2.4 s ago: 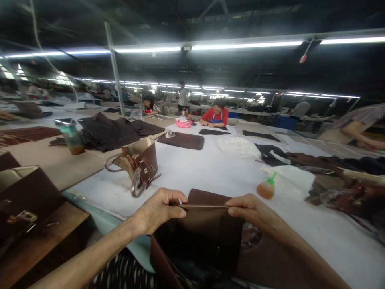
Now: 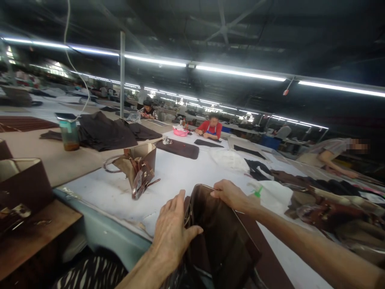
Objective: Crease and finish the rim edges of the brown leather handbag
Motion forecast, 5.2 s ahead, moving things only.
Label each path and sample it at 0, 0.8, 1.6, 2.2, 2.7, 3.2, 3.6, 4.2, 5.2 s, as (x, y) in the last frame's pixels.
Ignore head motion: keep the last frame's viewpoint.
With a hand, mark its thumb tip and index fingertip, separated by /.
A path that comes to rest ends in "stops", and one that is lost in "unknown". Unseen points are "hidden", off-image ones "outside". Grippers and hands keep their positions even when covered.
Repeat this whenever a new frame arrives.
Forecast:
brown leather handbag: (220, 239) (189, 238) (188, 237) (186, 241) (187, 245) (191, 242) (191, 244) (188, 244) (185, 245)
left hand: (193, 228)/(182, 193) (153, 208)/(159, 197) (156, 210)/(165, 205) (165, 210)/(167, 214) (168, 210)/(166, 217) (174, 201)/(178, 202) (188, 207)/(189, 207) (187, 205)/(186, 211) (185, 206)/(185, 209)
right hand: (214, 194)/(222, 200) (206, 210)/(213, 215) (206, 206)/(215, 213) (207, 207)/(215, 215) (207, 206)/(213, 213) (208, 208)/(216, 216) (210, 210)/(216, 217) (209, 208)/(215, 216) (206, 207)/(212, 216)

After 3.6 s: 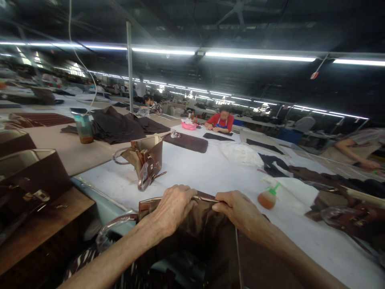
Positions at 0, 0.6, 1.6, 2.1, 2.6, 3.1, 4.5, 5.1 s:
brown leather handbag: (196, 241) (192, 241) (189, 241) (194, 243) (190, 246) (188, 251) (173, 242) (173, 246)
left hand: (193, 202)/(195, 202) (192, 200)/(191, 206) (190, 200)/(190, 204) (196, 203)/(201, 206) (199, 205)/(203, 211) (196, 207)/(203, 203) (164, 203)/(163, 212) (163, 207)/(161, 217)
right hand: (217, 206)/(224, 215) (217, 205)/(223, 214) (213, 204)/(220, 213) (215, 207)/(222, 215) (209, 207)/(215, 216) (205, 210)/(204, 213) (179, 203)/(180, 211) (177, 203)/(183, 211)

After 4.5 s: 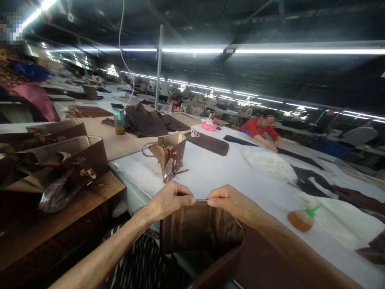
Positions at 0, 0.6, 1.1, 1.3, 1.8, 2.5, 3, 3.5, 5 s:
brown leather handbag: (203, 241) (203, 245) (205, 250) (204, 253) (204, 255) (199, 258) (197, 256) (197, 258) (204, 254)
left hand: (196, 200)/(193, 208) (194, 204)/(190, 213) (192, 210)/(185, 217) (192, 210)/(184, 216) (194, 213)/(186, 219) (196, 209)/(193, 216) (176, 208)/(175, 215) (176, 211)/(175, 216) (174, 210)/(175, 223)
right hand: (209, 204)/(209, 212) (207, 203)/(212, 212) (211, 209)/(216, 221) (210, 210)/(214, 220) (207, 209)/(218, 219) (196, 212)/(198, 217) (193, 210)/(203, 223) (191, 209)/(197, 222) (216, 217)/(221, 228)

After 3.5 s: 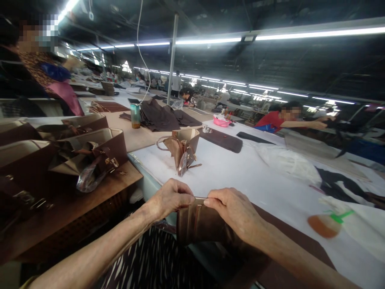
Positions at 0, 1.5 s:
right hand: (208, 200)/(214, 213) (234, 210)/(239, 221)

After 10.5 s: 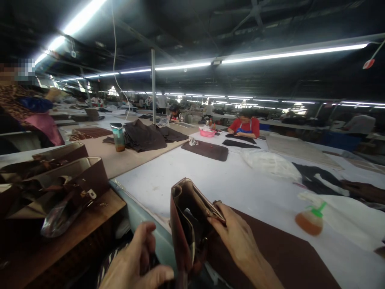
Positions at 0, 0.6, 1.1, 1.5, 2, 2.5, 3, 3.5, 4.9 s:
brown leather handbag: (194, 229) (217, 242) (208, 255) (210, 257) (212, 266) (209, 263) (207, 262) (205, 267) (208, 263)
right hand: (214, 217)/(214, 210) (241, 224)/(243, 228) (246, 233)/(232, 227) (248, 234)/(233, 215) (249, 230)/(241, 228) (244, 226)/(236, 220) (241, 221)/(236, 215) (241, 226)/(235, 221) (239, 225)/(231, 224)

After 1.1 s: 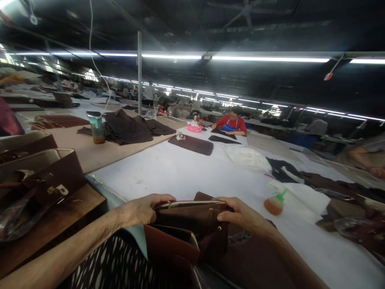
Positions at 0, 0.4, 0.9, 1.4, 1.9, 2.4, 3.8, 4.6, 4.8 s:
brown leather handbag: (186, 239) (188, 241) (189, 248) (187, 246) (185, 245) (183, 250) (186, 246) stops
left hand: (154, 223)/(180, 210) (163, 228)/(181, 207) (163, 234)/(181, 214) (160, 228)/(180, 215) (168, 218)/(177, 207) (172, 215)/(177, 212) (175, 213)/(176, 217) stops
right hand: (222, 217)/(210, 213) (224, 217)/(212, 202) (225, 214)/(218, 213) (221, 211)/(214, 206) (219, 207)/(214, 203) (218, 211)/(214, 208) (216, 211)/(209, 210) (217, 212)/(212, 216) (215, 211)/(211, 216)

